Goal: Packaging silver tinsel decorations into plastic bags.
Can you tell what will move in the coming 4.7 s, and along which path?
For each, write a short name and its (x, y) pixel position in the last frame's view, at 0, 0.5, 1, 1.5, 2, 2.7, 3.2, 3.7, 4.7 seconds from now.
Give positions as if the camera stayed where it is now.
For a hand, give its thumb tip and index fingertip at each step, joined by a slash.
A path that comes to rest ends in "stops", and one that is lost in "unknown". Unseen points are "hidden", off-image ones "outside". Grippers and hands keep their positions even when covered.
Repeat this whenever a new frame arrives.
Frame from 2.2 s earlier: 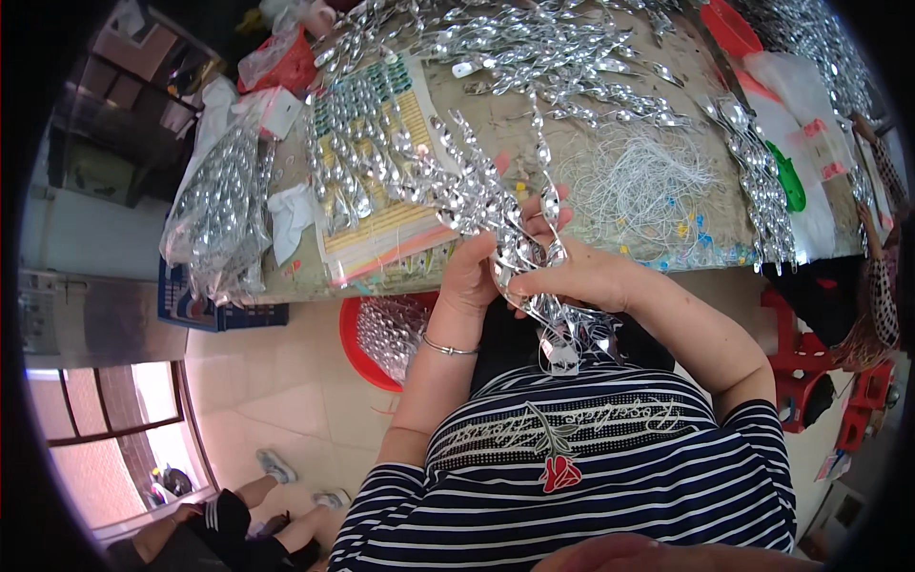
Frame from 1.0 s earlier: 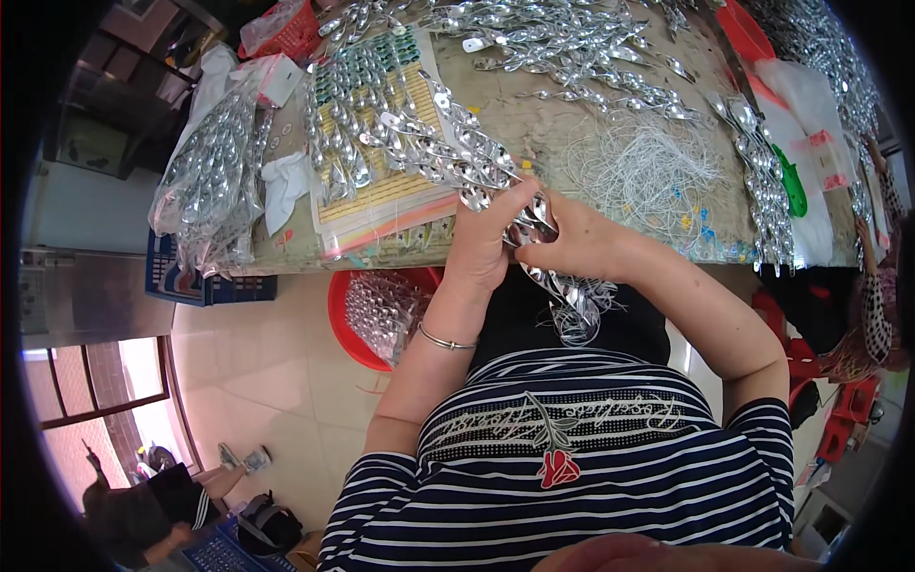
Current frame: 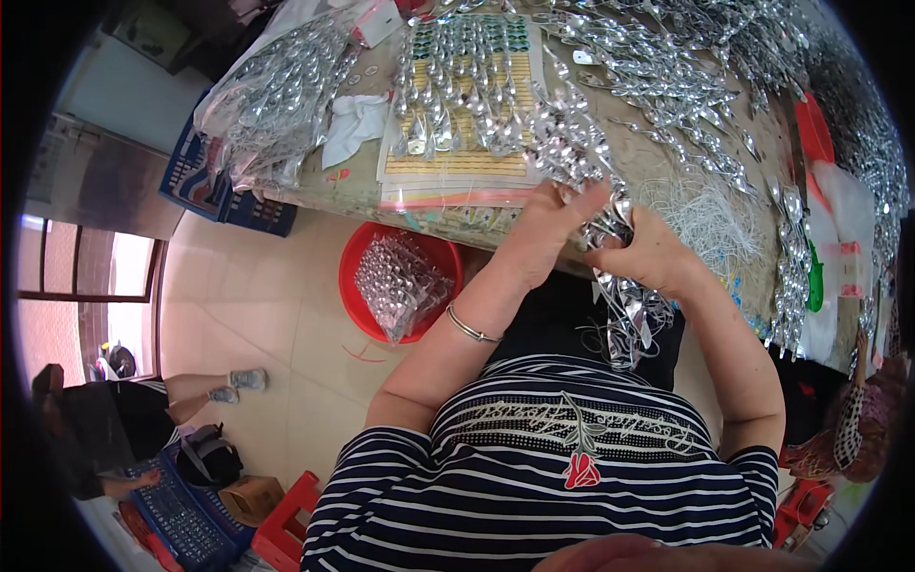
bunch of silver spiral decorations: (598, 214) (606, 232) (618, 235) (635, 250) (607, 254) (603, 231) (600, 214) (596, 210) (569, 190)
clear plastic bag with silver spirals: (462, 112) (462, 112) (462, 112) (466, 110) (480, 115) (489, 123) (501, 125) (506, 123) (504, 114)
left hand: (604, 194)/(595, 173) (460, 103)/(470, 88) (482, 132)/(481, 112) (436, 164)/(432, 123) (484, 104)/(479, 95) (494, 150)/(495, 137) (516, 139)/(513, 129) (535, 113)/(527, 105) (551, 155)/(552, 143)
right hand: (590, 259)/(601, 245) (602, 289)/(619, 269) (612, 282)/(615, 261) (632, 299)/(627, 274) (613, 318)/(619, 281) (608, 290)/(602, 263) (596, 257)/(597, 230) (601, 264)/(599, 228) (565, 232)/(565, 208)

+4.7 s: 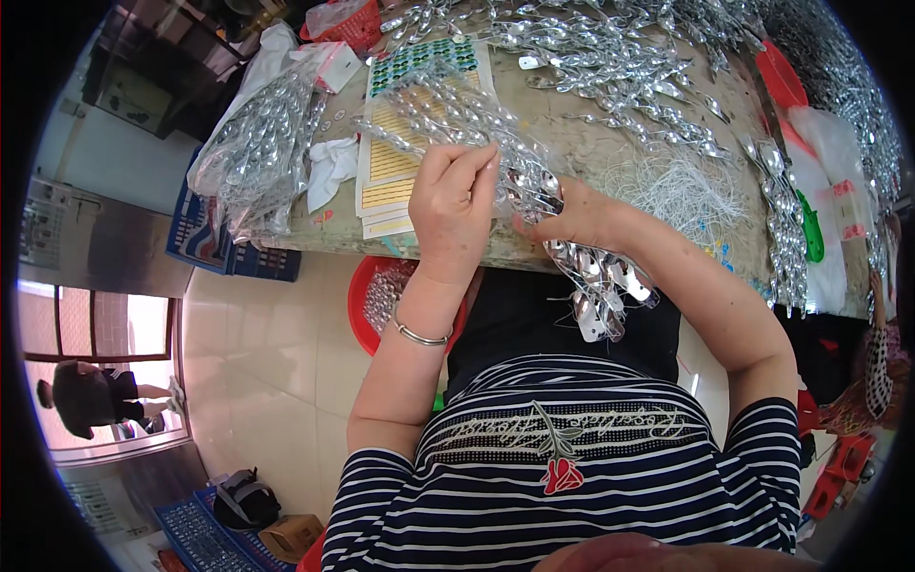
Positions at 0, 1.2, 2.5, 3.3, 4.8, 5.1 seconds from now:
bunch of silver spiral decorations: (529, 193) (489, 157) (480, 155) (467, 151) (488, 156) (490, 142)
clear plastic bag with silver spirals: (450, 136) (455, 137) (467, 146) (456, 142) (484, 156) (487, 146)
left hand: (495, 165)/(492, 154) (496, 174)/(494, 160) (471, 184)/(467, 168) (453, 202)/(447, 206) (474, 242)/(466, 245) (476, 247)/(477, 261)
right hand: (530, 234)/(531, 211) (487, 180)/(503, 135) (568, 198)/(567, 172) (563, 156)/(552, 137) (558, 252)/(566, 240) (531, 224)/(545, 222)

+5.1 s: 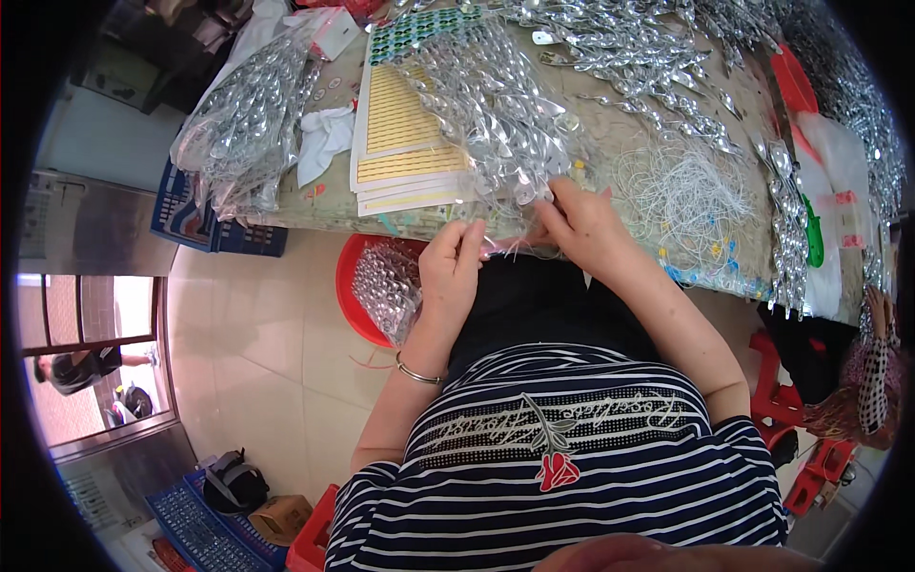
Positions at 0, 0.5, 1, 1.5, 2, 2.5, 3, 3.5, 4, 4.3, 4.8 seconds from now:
bunch of silver spiral decorations: (500, 117) (484, 117) (481, 114) (487, 117) (490, 110) (484, 114) (480, 115) (482, 115) (483, 112) (483, 112) (494, 114)
clear plastic bag with silver spirals: (497, 122) (482, 121) (478, 114) (482, 118) (487, 114) (479, 115) (476, 116) (478, 115) (478, 113) (479, 112) (491, 114)
left hand: (480, 228)/(480, 243) (493, 240)/(479, 235) (493, 216)/(474, 179) (483, 209)/(481, 184) (488, 220)/(488, 193) (505, 220)/(504, 192) (504, 218)/(504, 192) (502, 219)/(503, 193) (498, 218)/(498, 192) (492, 219)/(491, 193) (477, 227)/(476, 196)
right hand: (540, 206)/(553, 205) (522, 194)/(528, 151) (529, 165)/(521, 135) (558, 242)/(537, 208) (503, 213)/(492, 181) (571, 152)/(559, 116) (549, 160)/(551, 152) (565, 160)/(556, 145) (550, 170)/(540, 157) (512, 197)/(504, 178) (485, 213)/(474, 182)

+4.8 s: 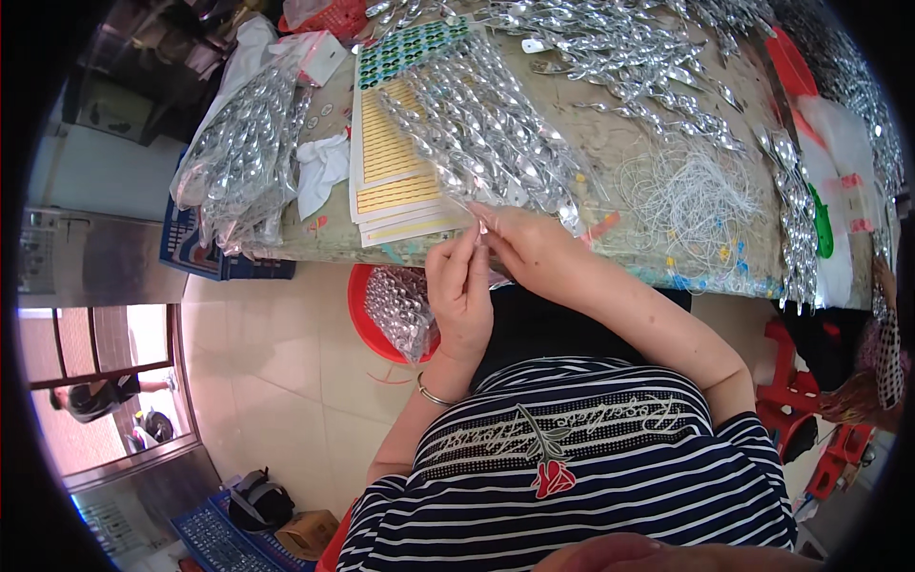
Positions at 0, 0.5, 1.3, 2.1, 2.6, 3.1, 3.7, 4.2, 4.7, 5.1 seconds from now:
left hand: (481, 255)/(477, 224) (493, 251)/(489, 219) (505, 246)/(504, 215) (498, 252)/(492, 221) (485, 255)/(483, 227) (483, 256)/(481, 231) (470, 262)/(467, 238) (450, 260)/(447, 238) (449, 264)/(440, 241) (459, 274)/(439, 257)
right hand: (488, 239)/(475, 208) (582, 192)/(573, 153) (572, 170)/(572, 159) (602, 223)/(594, 196) (580, 221)/(570, 215) (580, 243)/(562, 226) (511, 256)/(491, 248) (480, 262)/(464, 246) (550, 272)/(534, 254) (596, 219)/(603, 188)

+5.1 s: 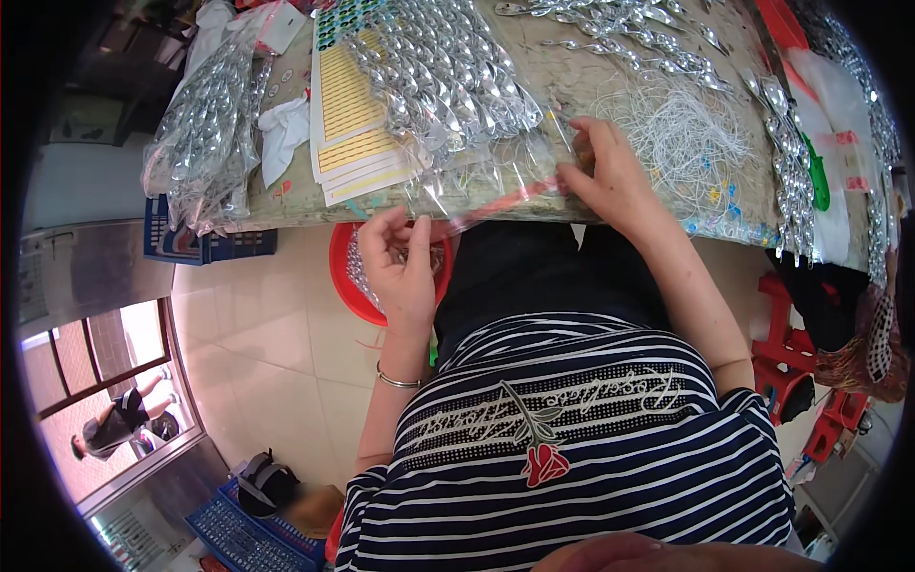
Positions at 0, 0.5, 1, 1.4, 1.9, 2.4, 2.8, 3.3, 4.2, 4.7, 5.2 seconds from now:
bunch of silver spiral decorations: (450, 79) (443, 72) (446, 67) (449, 78) (442, 91) (438, 98) (434, 95) (432, 89) (428, 79) (432, 75) (437, 70)
clear plastic bag with silver spirals: (453, 93) (445, 87) (446, 81) (451, 92) (446, 102) (443, 112) (440, 108) (435, 103) (434, 96) (439, 92) (443, 88)
left hand: (426, 225)/(404, 209) (533, 186)/(539, 171) (513, 150)/(520, 134) (487, 201)/(493, 191) (499, 182)/(501, 169) (430, 258)/(398, 251) (423, 236)/(423, 238) (416, 243)/(416, 246) (425, 243)/(425, 247) stops
right hand: (571, 159)/(576, 126) (567, 150)/(559, 134) (563, 159)/(555, 144) (563, 164)/(554, 148) (562, 176)/(555, 156) (537, 202)/(522, 188) (445, 215)/(416, 195) (465, 229)/(429, 193) (462, 193)/(433, 152) (452, 179)/(422, 141) (468, 176)/(436, 124)

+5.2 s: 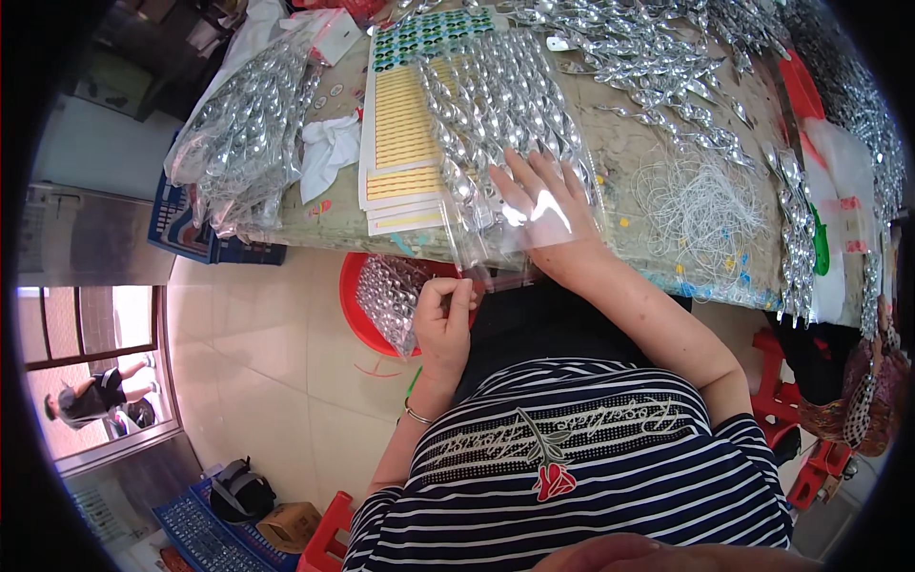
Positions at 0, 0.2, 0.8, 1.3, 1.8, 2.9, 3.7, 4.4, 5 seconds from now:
bunch of silver spiral decorations: (503, 117) (501, 121) (510, 144) (510, 145) (504, 154) (500, 157) (506, 156) (506, 145) (508, 143)
clear plastic bag with silver spirals: (506, 136) (504, 138) (512, 158) (513, 159) (507, 168) (503, 170) (509, 169) (509, 160) (511, 158)
thin red adhesive backing strip: hidden hidden (523, 274) (522, 273) (478, 285) (495, 284) (494, 273) (730, 249) (660, 364)
left hand: (465, 285)/(464, 289) (464, 285)/(462, 289) (451, 256)/(460, 268) (450, 257)/(456, 272) (454, 254)/(464, 275) (445, 256)/(459, 283) (451, 256)/(461, 284) (445, 261)/(453, 280) (431, 274)/(441, 270)
right hand: (517, 226)/(498, 172) (513, 224)/(494, 171) (547, 298)/(529, 273) (538, 251)/(519, 230) (506, 299)/(490, 281) (526, 296)/(534, 296) (511, 283)/(513, 283) (824, 288)/(815, 279) (691, 355)/(693, 354)

